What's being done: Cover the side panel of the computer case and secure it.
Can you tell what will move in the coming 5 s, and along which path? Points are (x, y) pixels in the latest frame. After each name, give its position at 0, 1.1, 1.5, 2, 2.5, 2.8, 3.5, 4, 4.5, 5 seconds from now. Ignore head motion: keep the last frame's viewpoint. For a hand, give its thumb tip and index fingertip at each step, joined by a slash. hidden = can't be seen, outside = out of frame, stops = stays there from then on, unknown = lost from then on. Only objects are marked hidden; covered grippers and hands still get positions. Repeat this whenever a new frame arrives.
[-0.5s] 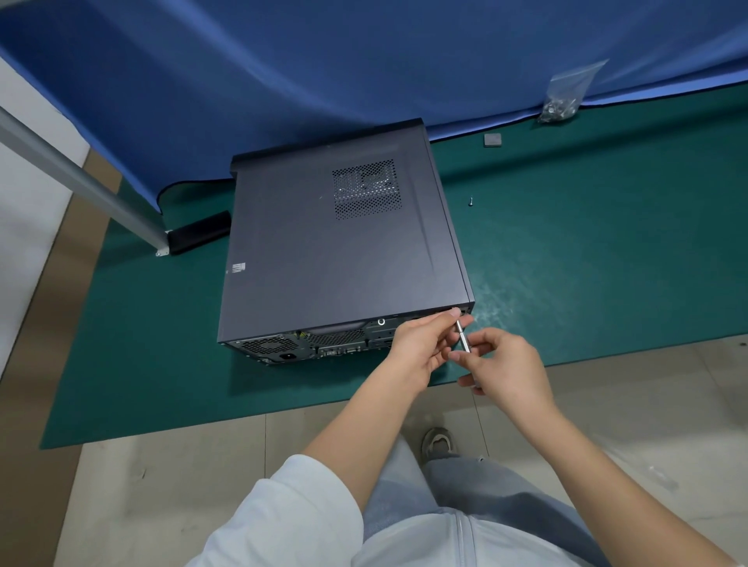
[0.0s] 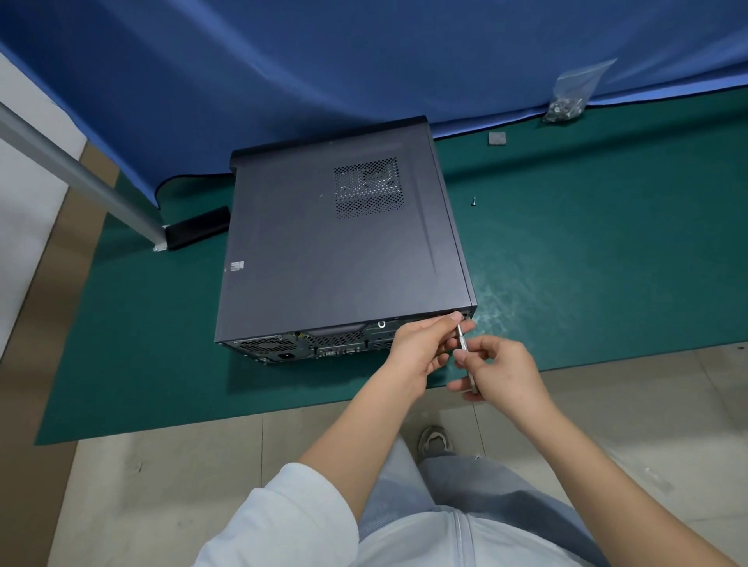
right hand: (457, 350)/(451, 350) (462, 346)/(454, 352) (446, 357)/(460, 360) (458, 349)/(443, 360) (440, 357)/(455, 360) (444, 350)/(459, 360) (450, 352)/(454, 356) (448, 358)/(463, 353) (444, 358)/(453, 355) (450, 344)/(448, 356)

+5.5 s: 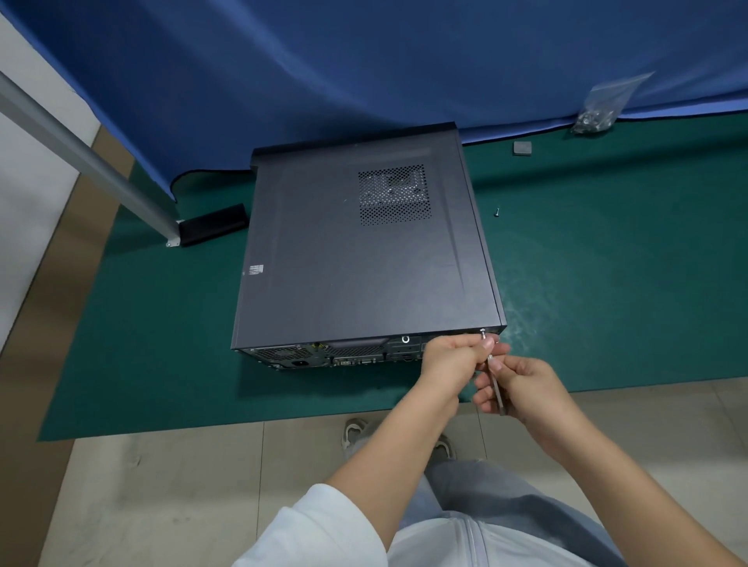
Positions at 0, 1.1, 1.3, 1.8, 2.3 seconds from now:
slim silver screwdriver: (493, 374) (505, 372) (481, 354) (214, 298) (245, 309)
left hand: (492, 342)/(499, 343) (504, 340)/(511, 348) (473, 329)/(493, 336) (206, 268)/(223, 279) (250, 311)/(244, 310)
right hand: (487, 359)/(474, 375) (496, 360)/(485, 373) (468, 348)/(464, 362) (344, 235)/(346, 242) (342, 245)/(348, 246)

